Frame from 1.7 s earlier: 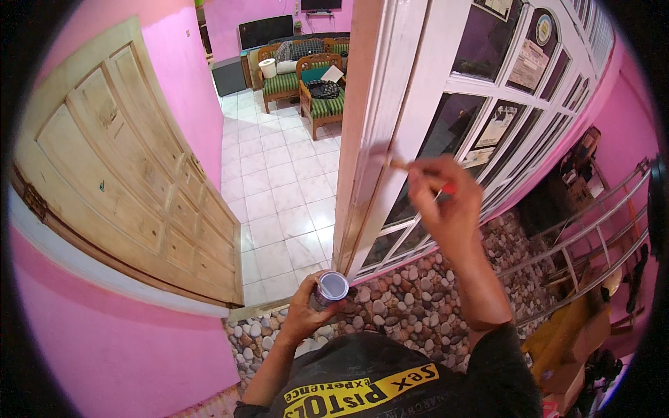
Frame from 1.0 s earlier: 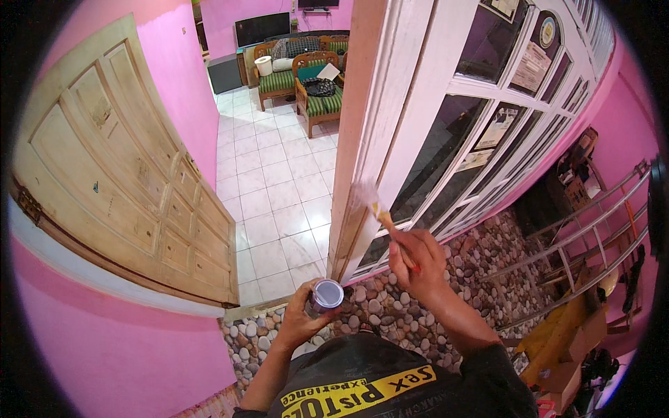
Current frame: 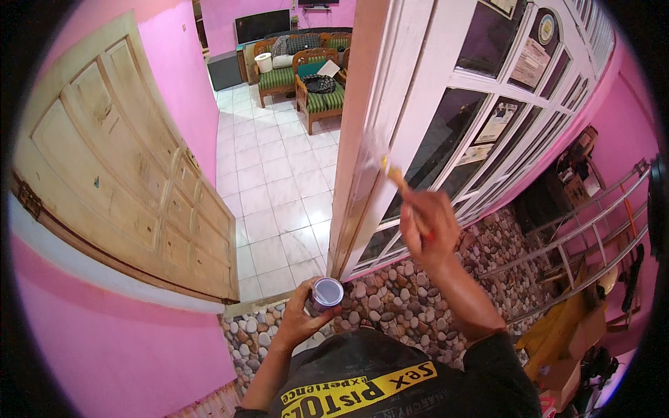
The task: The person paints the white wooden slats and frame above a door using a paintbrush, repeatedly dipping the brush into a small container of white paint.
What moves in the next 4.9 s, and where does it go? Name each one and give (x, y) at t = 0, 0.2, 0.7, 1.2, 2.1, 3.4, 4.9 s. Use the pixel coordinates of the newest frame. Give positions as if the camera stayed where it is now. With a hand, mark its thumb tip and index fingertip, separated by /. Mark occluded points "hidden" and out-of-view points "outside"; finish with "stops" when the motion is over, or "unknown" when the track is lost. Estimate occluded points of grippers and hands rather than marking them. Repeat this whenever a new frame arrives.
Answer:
wooden paintbrush with red tip: (401, 187) (388, 237) (393, 198) (388, 204) (374, 220) (468, 132) (511, 46)
right hand: (406, 209)/(411, 192) (397, 248)/(397, 234) (407, 214)/(398, 197) (406, 221)/(397, 201) (381, 233)/(381, 214) (489, 164)/(495, 146) (508, 55)/(515, 57)

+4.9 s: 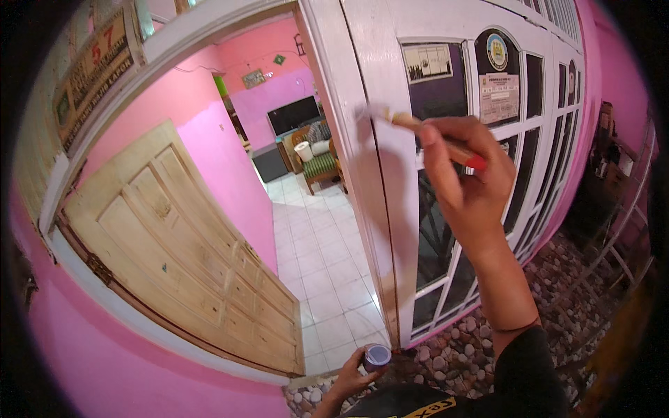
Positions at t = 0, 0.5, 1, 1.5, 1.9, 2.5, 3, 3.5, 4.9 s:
small open paint can: (376, 357) (381, 354) (409, 352) (412, 358) (406, 357) (402, 366) (412, 368) (417, 361) (363, 363)
wooden paintbrush with red tip: (423, 132) (437, 288) (444, 301) (434, 311) (426, 314) (422, 320) (432, 323) (449, 320) (360, 362)
left hand: (384, 371)/(374, 348) (392, 365)/(375, 343) (422, 361)/(402, 341) (425, 366)/(403, 348) (419, 366)/(396, 349) (416, 373)/(394, 356) (425, 376)/(402, 358) (430, 372)/(410, 352) (362, 377)/(362, 351)
right hand: (422, 142)/(431, 139) (457, 295)/(455, 289) (461, 302)/(456, 296) (451, 306)/(445, 302) (442, 311)/(437, 308) (436, 315)/(429, 312) (453, 311)/(445, 310) (468, 312)/(460, 311) (360, 367)/(361, 358)

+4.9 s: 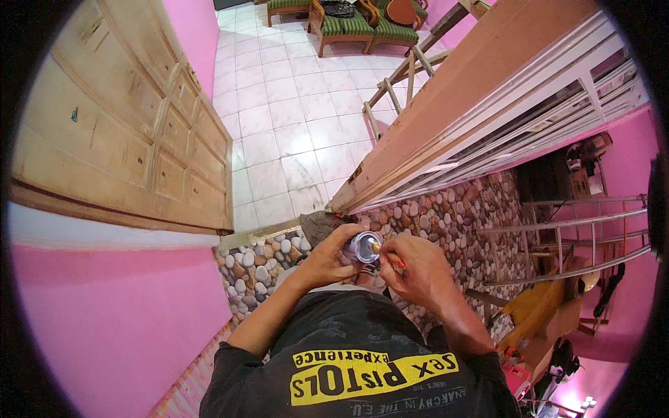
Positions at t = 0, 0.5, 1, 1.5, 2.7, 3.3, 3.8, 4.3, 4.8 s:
small open paint can: (365, 248) (363, 239) (376, 228) (358, 225) (348, 234) (348, 236) (352, 239) (356, 239) (359, 238)
wooden paintbrush with red tip: (385, 255) (394, 248) (426, 242) (443, 195) (426, 201) (445, 195) (468, 179) (492, 157) (464, 167)
left hand: (361, 267)/(367, 231) (360, 259)/(369, 222) (376, 248)/(381, 211) (362, 246)/(361, 209) (352, 254)/(350, 218) (351, 256)/(349, 220) (354, 259)/(353, 223) (357, 260)/(357, 225) (360, 260)/(360, 224)
right hand: (383, 263)/(388, 250) (397, 254)/(400, 247) (443, 251)/(439, 244) (453, 207)/(452, 199) (430, 218)/(430, 198) (458, 217)/(454, 195) (477, 216)/(477, 186) (494, 185)/(493, 163) (461, 180)/(466, 172)

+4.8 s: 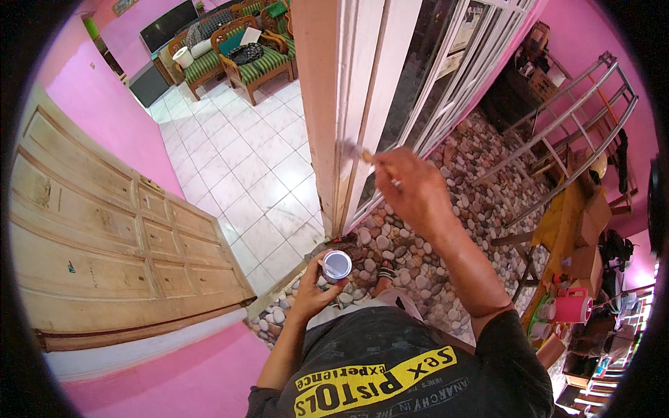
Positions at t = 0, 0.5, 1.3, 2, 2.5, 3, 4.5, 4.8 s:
small open paint can: (337, 265) (334, 267) (333, 266) (332, 260) (336, 261) (337, 258) (333, 252) (330, 258)
wooden paintbrush with red tip: (376, 163) (368, 190) (378, 177) (380, 229) (354, 265) (353, 252) (386, 207) (369, 197)
left hand: (347, 283)/(332, 253) (345, 285)/(330, 254) (344, 283)/(330, 254) (343, 276)/(327, 246) (345, 276)/(335, 245) (349, 273)/(336, 244) (347, 266)/(332, 239) (343, 272)/(328, 245)
right hand: (380, 177)/(380, 167) (374, 189)/(377, 185) (388, 181)/(386, 177) (397, 223)/(396, 216) (357, 272)/(359, 261) (350, 264)/(352, 255) (401, 206)/(396, 206) (379, 195)/(374, 194)

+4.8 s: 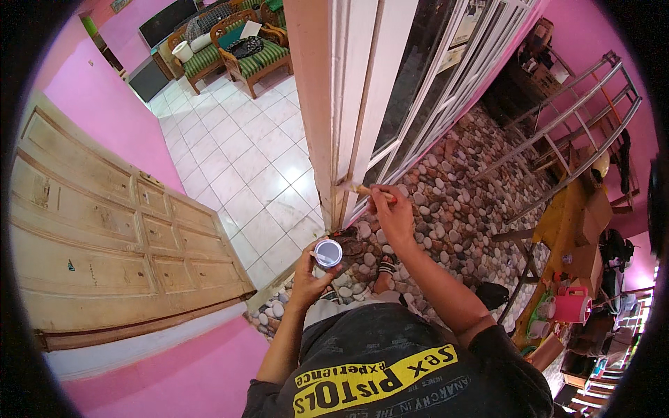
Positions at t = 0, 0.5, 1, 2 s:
wooden paintbrush with red tip: (367, 192) (365, 198) (362, 213) (377, 180)
right hand: (376, 191)/(372, 190) (375, 195)/(372, 194) (372, 220)/(368, 206) (398, 205)/(384, 182)

